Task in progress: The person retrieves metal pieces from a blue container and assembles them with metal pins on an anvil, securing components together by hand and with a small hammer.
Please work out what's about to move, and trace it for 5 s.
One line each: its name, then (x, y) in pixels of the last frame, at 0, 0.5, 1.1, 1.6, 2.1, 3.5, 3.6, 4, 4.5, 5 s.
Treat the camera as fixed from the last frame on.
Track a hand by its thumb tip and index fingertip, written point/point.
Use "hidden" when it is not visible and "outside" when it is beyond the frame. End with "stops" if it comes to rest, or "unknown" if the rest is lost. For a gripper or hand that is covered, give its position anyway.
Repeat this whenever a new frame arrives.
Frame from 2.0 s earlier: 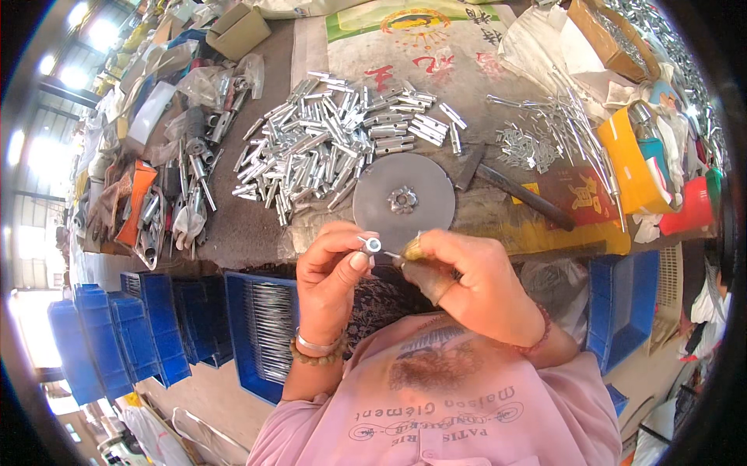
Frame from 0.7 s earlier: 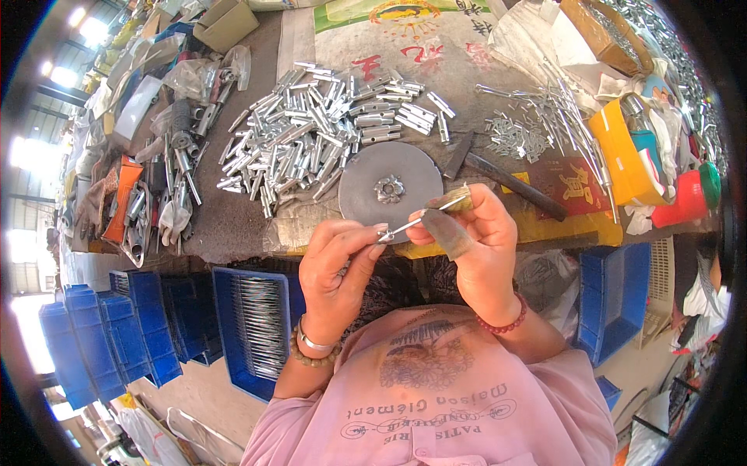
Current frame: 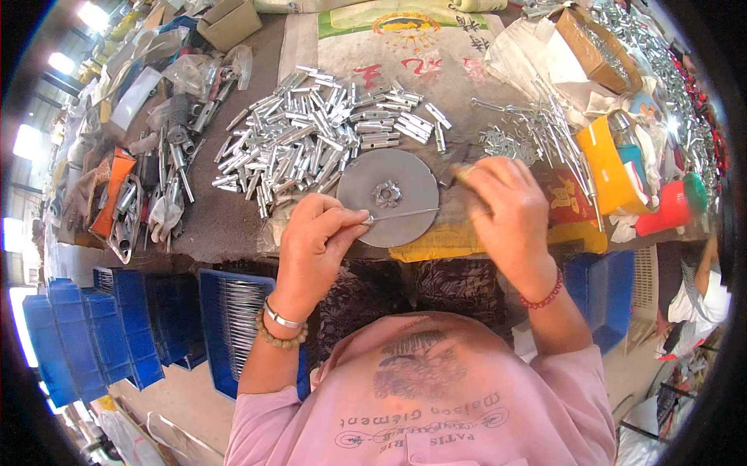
small hammer with dark handle: (465, 177) (462, 191) (432, 199) (430, 196) (442, 192) stops
chrome socket tube: (366, 219) (370, 218) (369, 219) (369, 223) (373, 226) (245, 336) (240, 347) hidden hidden hidden
thin steel rod: (405, 214) (408, 212) (400, 207) (405, 216) (405, 235) hidden hidden hidden hidden hidden
left hand: (356, 230)/(361, 214) (364, 229)/(358, 215) (364, 231)/(356, 220) (362, 233)/(355, 223) (362, 235)/(362, 219) (251, 333)/(241, 332) (247, 341)/(238, 342) (239, 339)/(230, 342) (210, 217)/(201, 203) (229, 198)/(222, 188)
right hand: (467, 198)/(458, 180) (478, 210)/(464, 179) (452, 224)/(433, 200) (445, 218)/(423, 188) (430, 242)/(429, 236) (431, 223)/(430, 195) (430, 221)/(430, 194) (432, 226)/(433, 199) (423, 243)/(416, 226) (450, 261)/(440, 237)

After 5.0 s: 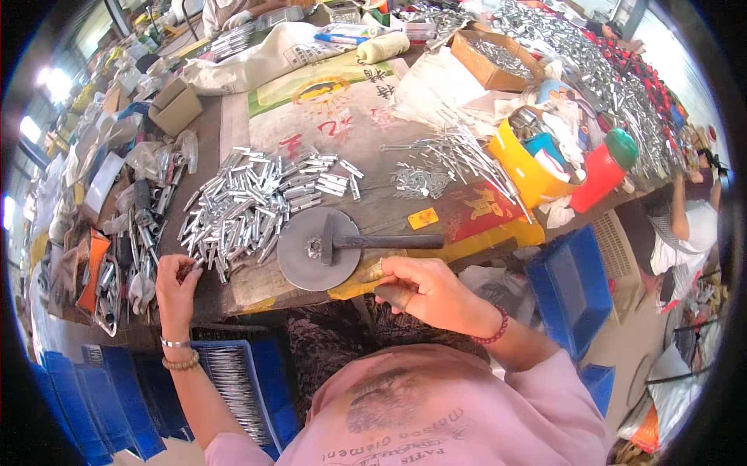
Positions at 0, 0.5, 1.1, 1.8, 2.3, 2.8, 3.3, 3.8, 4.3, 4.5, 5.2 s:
small hammer with dark handle: (376, 242) (376, 242) (376, 242) (376, 242) (376, 242) (376, 242) (376, 242) (376, 242) (376, 242) (376, 242) (341, 212)
chrome socket tube: (196, 264) (219, 275) (305, 273) (308, 276) (313, 277) (315, 281) (313, 281) (309, 277) stops
thin steel rod: hidden hidden (344, 245) (333, 268) (332, 271) (345, 270) hidden hidden hidden hidden hidden
left hand: (195, 273)/(188, 265) (214, 279)/(216, 267) (309, 282)/(303, 270) (305, 284)/(301, 273) (309, 285)/(303, 276) (309, 289)/(303, 281) (307, 287)/(301, 283) (304, 286)/(297, 280) (299, 285)/(294, 283) (303, 281)/(295, 280) (307, 281)/(302, 277)
right hand: (386, 291)/(370, 272) (410, 147)/(407, 144) (377, 247)/(364, 242) (358, 264)/(353, 266) (356, 271)/(352, 270) (369, 244)/(363, 242) (400, 174)/(400, 171) (331, 254)/(318, 245) (311, 280)/(289, 259) (309, 279)/(290, 258) (372, 239)/(355, 224)

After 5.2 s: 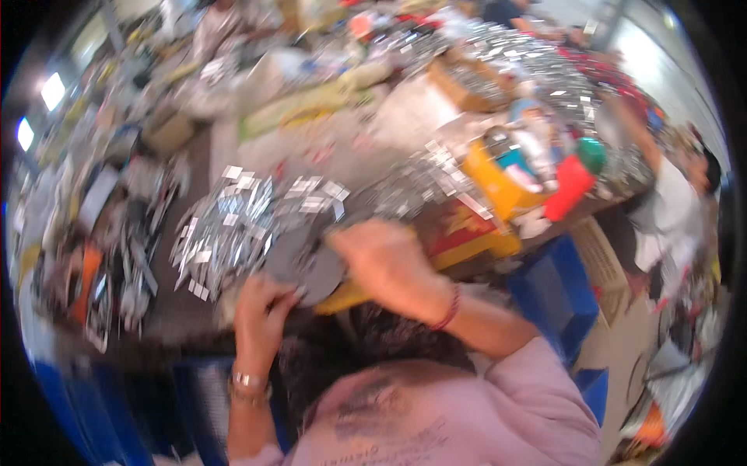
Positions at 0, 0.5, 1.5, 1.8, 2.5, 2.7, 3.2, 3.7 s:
small hammer with dark handle: (324, 233) (325, 264) (344, 246) stops
thin steel rod: hidden (333, 284) (332, 312) (333, 321) hidden hidden hidden hidden
left hand: (294, 299)/(288, 295) (299, 301)/(293, 292) (302, 309)/(292, 290) (306, 311)/(284, 287) (225, 415)/(210, 416) (228, 435)/(217, 438) (213, 433)/(206, 437) unknown
right hand: (354, 256)/(337, 243) (371, 270)/(341, 249) (352, 323)/(351, 310) (345, 342)/(348, 329) (346, 336)/(337, 320) (346, 337)/(335, 323) (352, 328)/(344, 319) (551, 180)/(516, 169)

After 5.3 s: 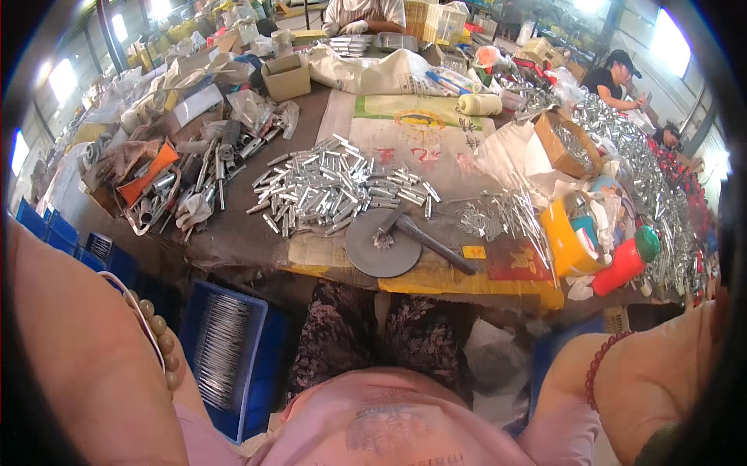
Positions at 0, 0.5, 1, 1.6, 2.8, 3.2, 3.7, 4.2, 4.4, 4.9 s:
chrome socket tube: hidden hidden (270, 227) (368, 253) (367, 262) (370, 262) (367, 263) (363, 264) (364, 263) hidden
right hand: (597, 262)/(590, 227) (476, 204)/(470, 194) (456, 229)/(446, 214) (419, 272)/(415, 265) (412, 270)/(408, 265) (408, 267)/(400, 261) (476, 225)/(471, 219) (451, 215)/(454, 212) (432, 222)/(434, 216) (365, 262)/(357, 236)

